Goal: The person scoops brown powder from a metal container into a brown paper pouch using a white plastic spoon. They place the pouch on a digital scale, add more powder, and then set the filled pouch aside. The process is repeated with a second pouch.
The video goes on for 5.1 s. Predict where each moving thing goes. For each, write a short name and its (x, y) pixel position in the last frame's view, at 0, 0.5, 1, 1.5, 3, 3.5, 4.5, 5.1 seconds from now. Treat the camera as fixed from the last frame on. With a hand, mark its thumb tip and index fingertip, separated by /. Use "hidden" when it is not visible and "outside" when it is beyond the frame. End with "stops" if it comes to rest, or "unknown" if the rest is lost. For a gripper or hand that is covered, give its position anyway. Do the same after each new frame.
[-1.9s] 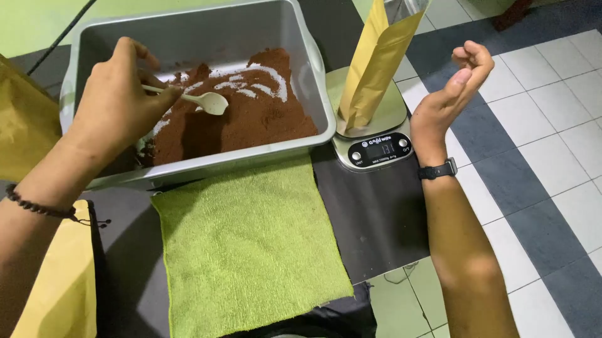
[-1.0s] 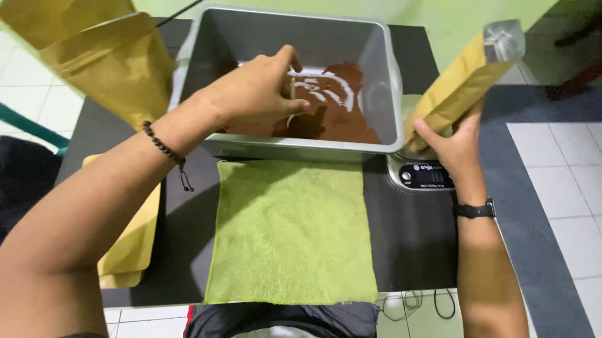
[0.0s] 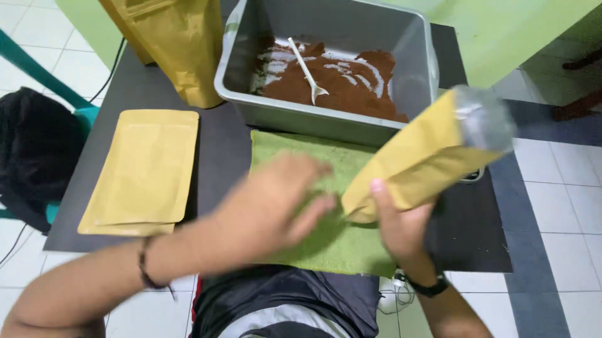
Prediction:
brown paper pouch with powder: (423, 155) (337, 170) (341, 172) (310, 166) (306, 178) (324, 186) (342, 199) (318, 196)
left hand: (332, 203)/(330, 173) (290, 203)/(283, 205) (283, 206)/(281, 209) (287, 205)/(280, 208) (277, 207)/(273, 213) (334, 244)/(318, 131) (314, 189)/(304, 182) (283, 195)/(268, 191)
right hand: (379, 183)/(420, 164) (324, 204)/(350, 174) (351, 209)/(347, 211) (348, 207)/(342, 206) (334, 215)/(336, 218) (372, 189)/(369, 165) (383, 178)/(377, 184) (345, 175)/(345, 168)

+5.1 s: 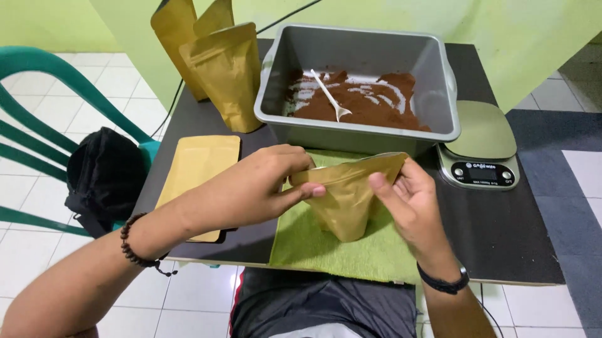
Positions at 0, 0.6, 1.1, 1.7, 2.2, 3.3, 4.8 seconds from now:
brown paper pouch with powder: (348, 195) (212, 189) (8, 171) (111, 117) (172, 90) (172, 84) (172, 84)
brown paper pouch with foil lining: (200, 171) (200, 171) (193, 183) (201, 214) (210, 222) (215, 217) (379, 220)
stack of flat brown pouches: (195, 180) (195, 180) (185, 197) (201, 218) (210, 226) (212, 225) (228, 190)
left hand: (317, 189)/(304, 187) (181, 178)/(184, 189) outside (78, 105)/(67, 126) (150, 73)/(135, 97) (221, 209)/(213, 160) (316, 188)/(312, 191)
right hand: (371, 173)/(370, 168) (272, 189)/(268, 156) (189, 251)/(186, 213) (225, 257)/(199, 246) (236, 265)/(203, 256) (227, 272)/(201, 239) (434, 264)/(371, 250)

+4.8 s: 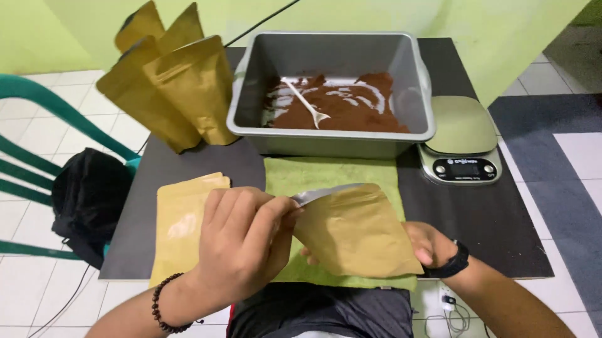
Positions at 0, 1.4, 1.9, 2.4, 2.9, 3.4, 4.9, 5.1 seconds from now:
brown paper pouch with foil lining: (356, 231) (331, 236) (337, 228) (342, 229) (334, 200) (328, 210) (417, 25) (418, 20)
left hand: (288, 204)/(285, 207) (269, 252)/(262, 249) (268, 225)/(253, 232) (266, 227)/(255, 239) (279, 189)/(264, 199) (287, 199)/(278, 211) (274, 104)/(268, 104) (306, 115)/(300, 117)
right hand: (419, 269)/(358, 256) (399, 281)/(351, 260) (398, 246)/(342, 264) (396, 224)/(344, 261) (354, 266)/(388, 177) (358, 256)/(351, 184) (379, 61)/(426, 16) (375, 56)/(419, 19)

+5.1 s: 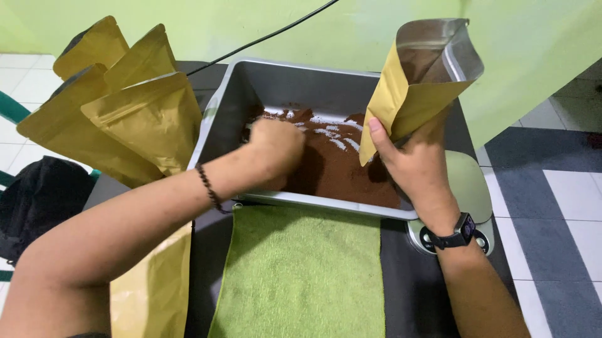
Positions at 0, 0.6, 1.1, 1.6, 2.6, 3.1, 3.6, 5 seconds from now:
white plastic spoon: hidden (318, 164) (356, 130) (355, 143) (355, 151) (361, 132) (360, 142) (357, 128)
brown paper pouch with foil lining: (419, 86) (413, 101) (396, 90) (439, 85) (428, 77) (432, 79) (425, 83) (445, 73)
left hand: (287, 152)/(281, 153) (293, 163)/(305, 159) (340, 125)/(334, 128) (343, 136)/(341, 136) (351, 141)/(354, 142) (354, 126)/(355, 126) (344, 139)/(343, 138) (341, 126)/(346, 125)
right hand: (365, 120)/(421, 82) (358, 122)/(445, 85) (366, 135)/(435, 81) (387, 113)/(463, 79) (378, 107)/(441, 76) (378, 106)/(446, 78) (375, 108)/(448, 74) (392, 92)/(474, 69)

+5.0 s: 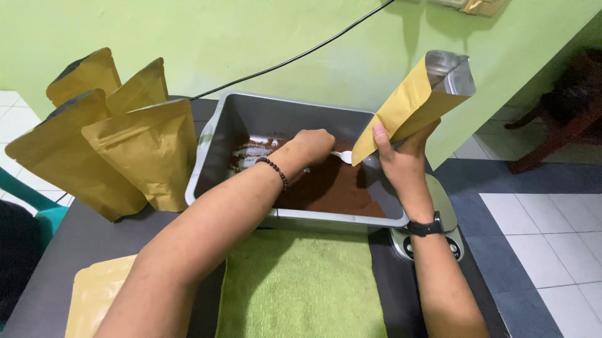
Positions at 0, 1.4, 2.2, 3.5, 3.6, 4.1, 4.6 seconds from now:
white plastic spoon: (337, 154) (342, 157) (339, 161) (346, 149) (348, 143) (350, 140) (347, 146)
brown paper pouch with foil lining: (414, 103) (414, 106) (412, 107) (427, 107) (425, 108) (421, 102) (414, 101)
left hand: (321, 153)/(325, 152) (332, 151)/(335, 154) (326, 159)/(329, 160) (321, 146)/(326, 157) (340, 145)/(337, 145) (331, 138)/(340, 136) (331, 145)/(332, 147)
right hand: (375, 118)/(434, 101) (371, 126)/(426, 104) (373, 126)/(419, 106) (382, 128)/(450, 114) (380, 130)/(447, 115) (380, 126)/(450, 112) (372, 128)/(440, 111)

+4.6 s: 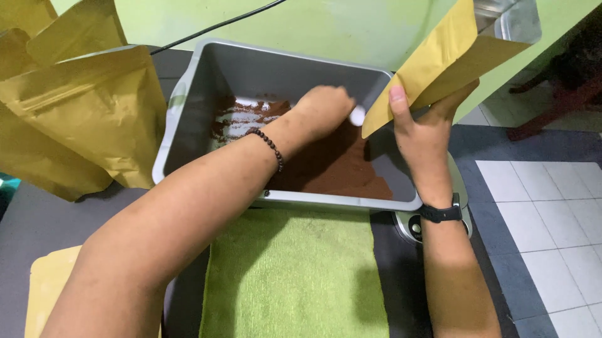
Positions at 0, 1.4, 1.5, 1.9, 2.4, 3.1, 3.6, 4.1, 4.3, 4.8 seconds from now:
white plastic spoon: (354, 113) (346, 148) (354, 142) (347, 146) (353, 148) (348, 147) (342, 143) (344, 138) (353, 135) (351, 129)
left hand: (335, 111)/(337, 114) (325, 134)/(340, 142) (328, 124)/(359, 144) (329, 132)/(343, 141) (334, 132)/(343, 143) (356, 126)/(343, 123) (339, 130)/(332, 120) (339, 125)/(328, 125) (348, 121)/(339, 119) (341, 115)/(334, 114)
right hand: (392, 92)/(480, 73) (395, 92)/(463, 65) (398, 91)/(462, 66) (398, 89)/(464, 65) (405, 89)/(479, 77) (409, 86)/(472, 65) (397, 74)/(474, 59) (405, 76)/(475, 58) (402, 79)/(468, 62) (396, 82)/(470, 64)

